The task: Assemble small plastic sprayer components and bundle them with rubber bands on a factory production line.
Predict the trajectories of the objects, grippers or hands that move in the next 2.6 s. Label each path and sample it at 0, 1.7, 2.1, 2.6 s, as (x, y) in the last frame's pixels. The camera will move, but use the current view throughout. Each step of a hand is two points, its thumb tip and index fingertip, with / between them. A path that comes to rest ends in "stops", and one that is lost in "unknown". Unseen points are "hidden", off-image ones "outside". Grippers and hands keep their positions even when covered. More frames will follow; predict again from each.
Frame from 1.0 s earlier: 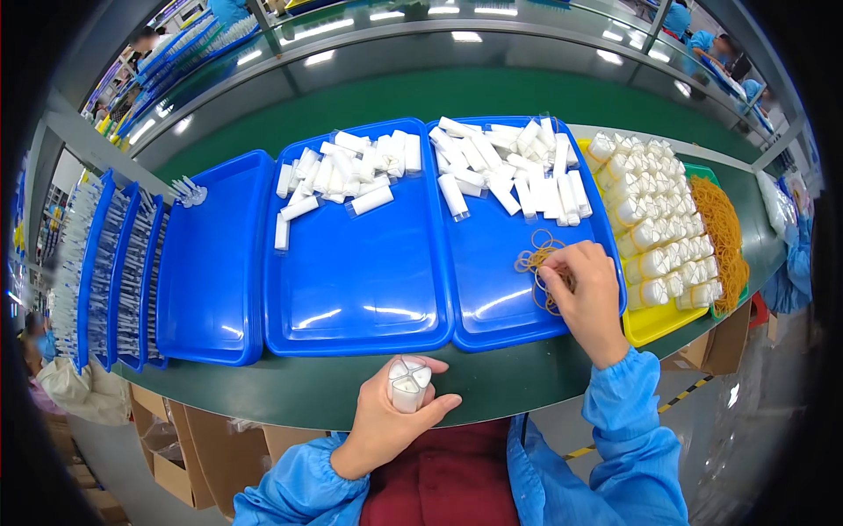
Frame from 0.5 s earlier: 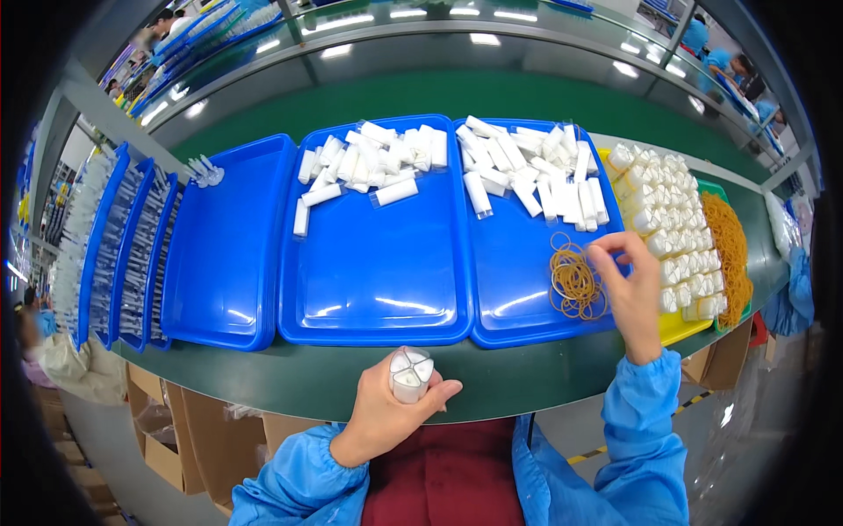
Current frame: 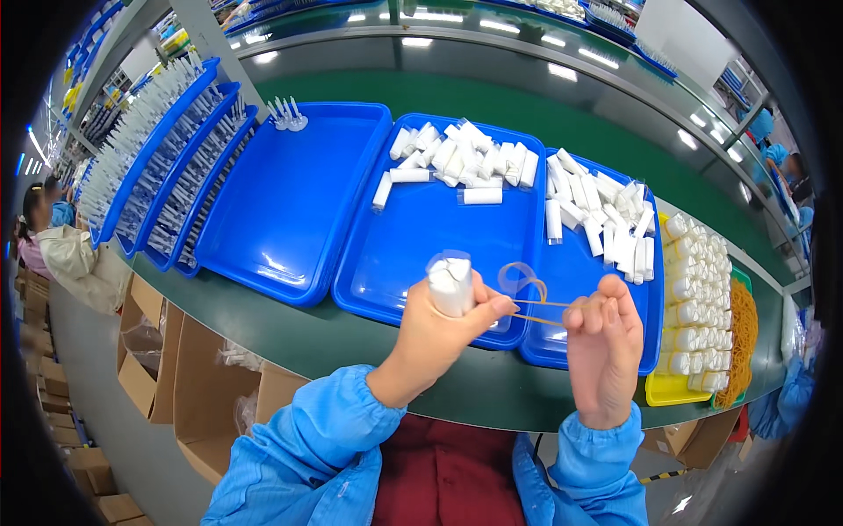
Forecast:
bundle of white plastic parts: (450, 284) (435, 302) (429, 308) (488, 382)
tan rubber band: (540, 313) (491, 317) (523, 316) (538, 316)
left hand: (507, 306)/(484, 306) (480, 311)/(468, 312) (467, 318)/(457, 320) (508, 385)/(497, 372)
right hand: (600, 306)/(596, 277) (521, 340)/(513, 321) (610, 322)/(611, 283) (592, 282)/(623, 246)

